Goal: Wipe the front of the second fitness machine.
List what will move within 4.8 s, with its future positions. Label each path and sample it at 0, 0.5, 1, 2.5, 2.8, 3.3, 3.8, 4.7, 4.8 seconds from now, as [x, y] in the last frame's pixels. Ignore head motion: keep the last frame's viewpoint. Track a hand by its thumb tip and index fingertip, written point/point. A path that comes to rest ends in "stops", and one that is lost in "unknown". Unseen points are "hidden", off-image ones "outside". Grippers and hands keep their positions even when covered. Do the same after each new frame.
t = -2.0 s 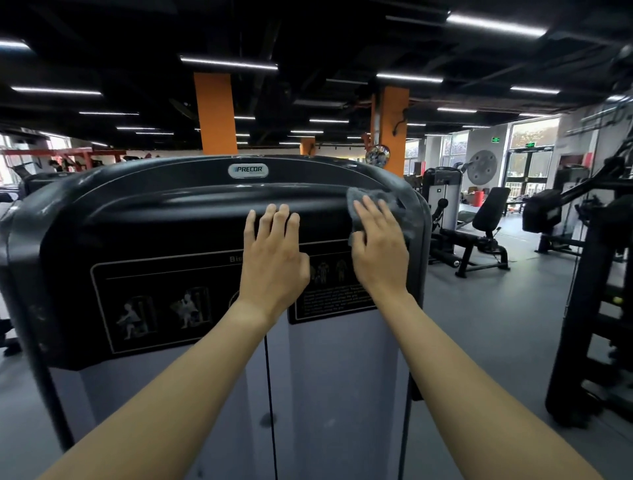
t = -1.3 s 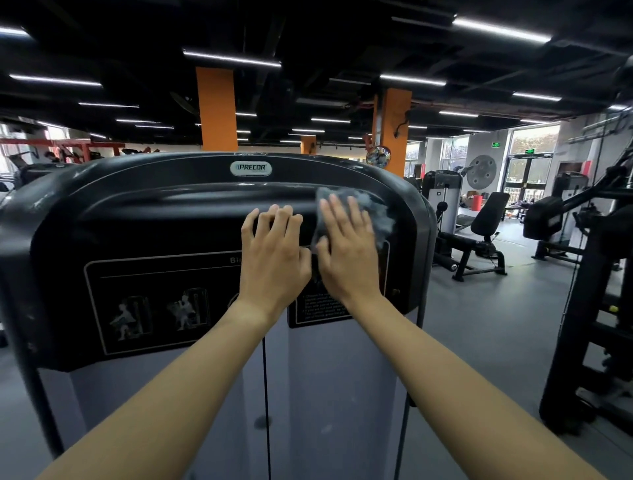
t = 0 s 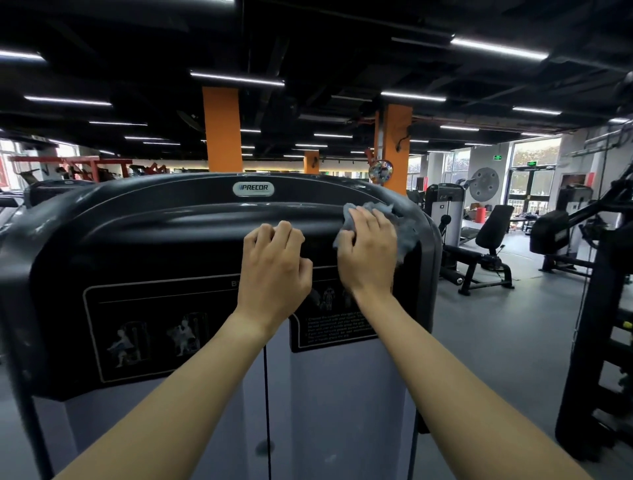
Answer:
grey cleaning cloth: [378, 231] [380, 244] [381, 284] [336, 302] [341, 274] [304, 274] [282, 270] [250, 284] [198, 296]
left hand: [295, 257]/[295, 246] [296, 269]/[297, 243] [293, 318]/[297, 278] [277, 353]/[289, 314] [276, 351]/[288, 316] [222, 338]/[226, 304] [217, 339]/[221, 296] [152, 359]/[150, 311] [125, 364]/[120, 314]
right hand: [349, 230]/[353, 211] [356, 255]/[371, 224] [361, 292]/[380, 264] [313, 315]/[319, 282] [321, 282]/[332, 250] [278, 291]/[280, 254] [254, 284]/[253, 247] [220, 299]/[229, 261] [171, 321]/[163, 283]

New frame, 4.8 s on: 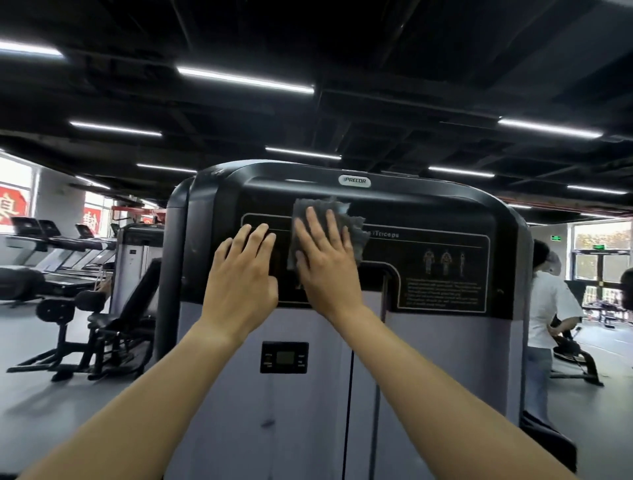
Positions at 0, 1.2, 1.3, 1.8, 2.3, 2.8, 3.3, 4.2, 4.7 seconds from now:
grey cleaning cloth: [326, 232] [274, 249] [291, 227] [301, 247] [326, 258] [426, 263] [465, 277] [469, 306] [473, 309]
left hand: [264, 277]/[268, 234] [222, 290]/[221, 240] [220, 292]/[221, 241] [243, 299]/[238, 250] [289, 305]/[287, 255] [368, 303]/[372, 256] [408, 308]/[414, 265] [412, 306]/[412, 265] [413, 306]/[411, 266]
right hand: [301, 250]/[301, 217] [256, 274]/[253, 240] [270, 245]/[274, 212] [282, 269]/[283, 235] [314, 285]/[307, 251] [404, 274]/[417, 243] [446, 287]/[458, 257] [450, 314]/[463, 286] [453, 316]/[469, 289]

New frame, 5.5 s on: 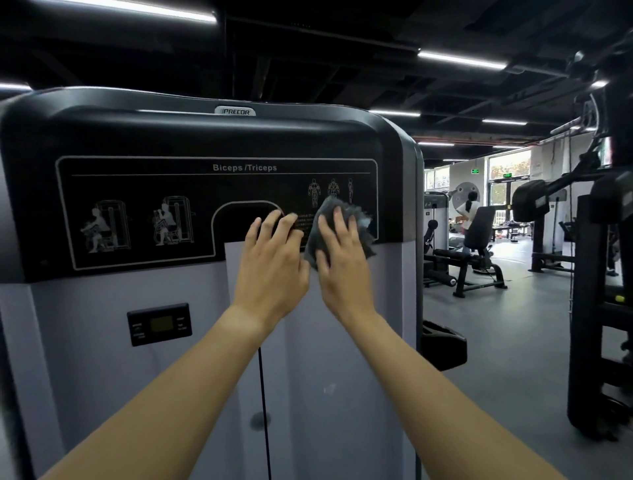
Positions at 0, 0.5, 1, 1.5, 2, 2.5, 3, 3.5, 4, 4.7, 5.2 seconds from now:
grey cleaning cloth: [339, 231] [320, 237] [343, 233] [369, 243] [364, 265] [329, 277] [300, 211] [128, 267] [104, 300] [115, 261] [171, 291]
left hand: [298, 255]/[297, 234] [275, 241]/[285, 245] [282, 250]/[283, 247] [282, 251]/[282, 245] [282, 249]/[280, 241] [281, 249]/[280, 241] [240, 252]/[236, 262] [85, 321]/[97, 313] [38, 371]/[48, 350] [71, 360]/[47, 350] [114, 357]/[89, 338]
right hand: [320, 249]/[325, 214] [305, 260]/[298, 228] [324, 247]/[332, 215] [352, 255]/[364, 224] [350, 276]/[360, 244] [310, 297]/[311, 262] [287, 222]/[290, 190] [137, 311]/[91, 278] [102, 341]/[56, 311] [94, 294]/[79, 255] [145, 322]/[142, 277]

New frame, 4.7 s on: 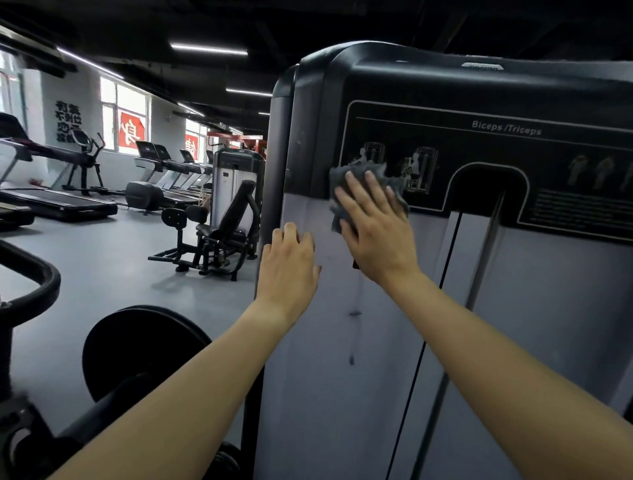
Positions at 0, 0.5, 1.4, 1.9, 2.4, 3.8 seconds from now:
grey cleaning cloth: [367, 196] [399, 233] [418, 247] [357, 261] [352, 283] [424, 276]
left hand: [318, 263]/[306, 250] [345, 271]/[333, 251] [342, 278]/[331, 231] [316, 289]/[315, 245] [325, 299]/[319, 246] [382, 294]/[379, 245]
right hand: [346, 218]/[343, 185] [373, 253]/[380, 215] [402, 264]/[406, 228] [350, 284]/[336, 248] [337, 315]/[318, 278] [419, 271]/[442, 262]

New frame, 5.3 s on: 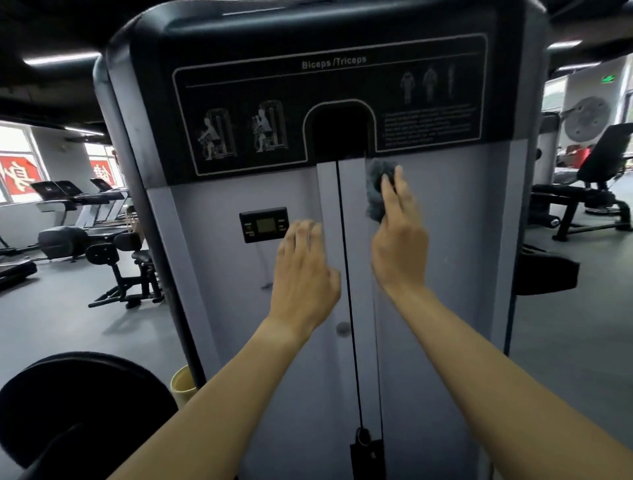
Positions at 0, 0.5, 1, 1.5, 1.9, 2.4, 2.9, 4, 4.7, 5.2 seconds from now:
grey cleaning cloth: [382, 190] [397, 189] [448, 193] [452, 241] [458, 239] [453, 238] [431, 251] [407, 266] [442, 260] [449, 274]
left hand: [322, 270]/[318, 231] [371, 219]/[365, 205] [371, 211]/[379, 228] [372, 215]/[379, 227] [372, 217]/[379, 230] [370, 223]/[379, 239] [371, 241]/[377, 256] [370, 243]/[380, 259] [374, 251]/[381, 269] [375, 257]/[385, 271]
right hand: [391, 217]/[388, 178] [378, 219]/[384, 178] [431, 211]/[454, 170] [436, 260]/[456, 227] [443, 252]/[461, 222] [442, 257]/[445, 224] [420, 271]/[421, 240] [397, 281]/[396, 256] [428, 274]/[435, 246] [434, 277]/[450, 258]

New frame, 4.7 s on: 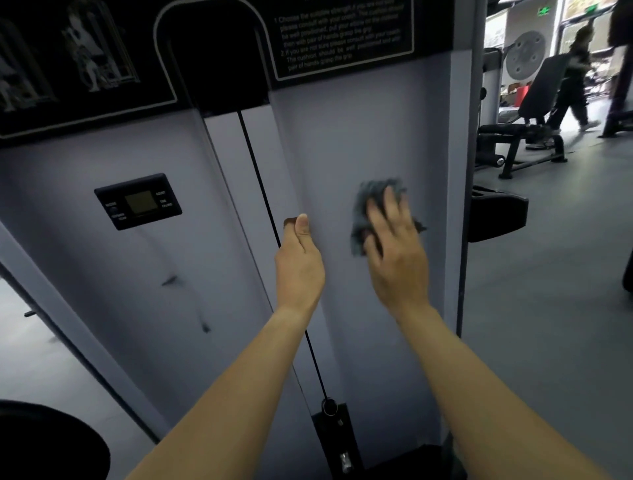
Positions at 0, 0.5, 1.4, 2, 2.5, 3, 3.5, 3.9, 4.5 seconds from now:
grey cleaning cloth: [385, 216] [395, 230] [387, 251] [340, 234] [400, 240] [397, 271] [393, 283] [397, 302] [347, 295]
left hand: [300, 215]/[314, 237] [303, 222]/[318, 239] [303, 222]/[317, 237] [306, 243]/[320, 253] [314, 256]/[323, 277] [314, 257]/[321, 277] [314, 257]/[321, 279] [314, 257]/[320, 281] [315, 264]/[324, 275]
right hand: [371, 234]/[375, 199] [378, 236]/[395, 212] [380, 261]/[379, 243] [333, 253]/[326, 225] [388, 249]/[403, 221] [390, 266]/[402, 250] [398, 268]/[399, 270] [400, 287]/[403, 287] [340, 284]/[345, 279]

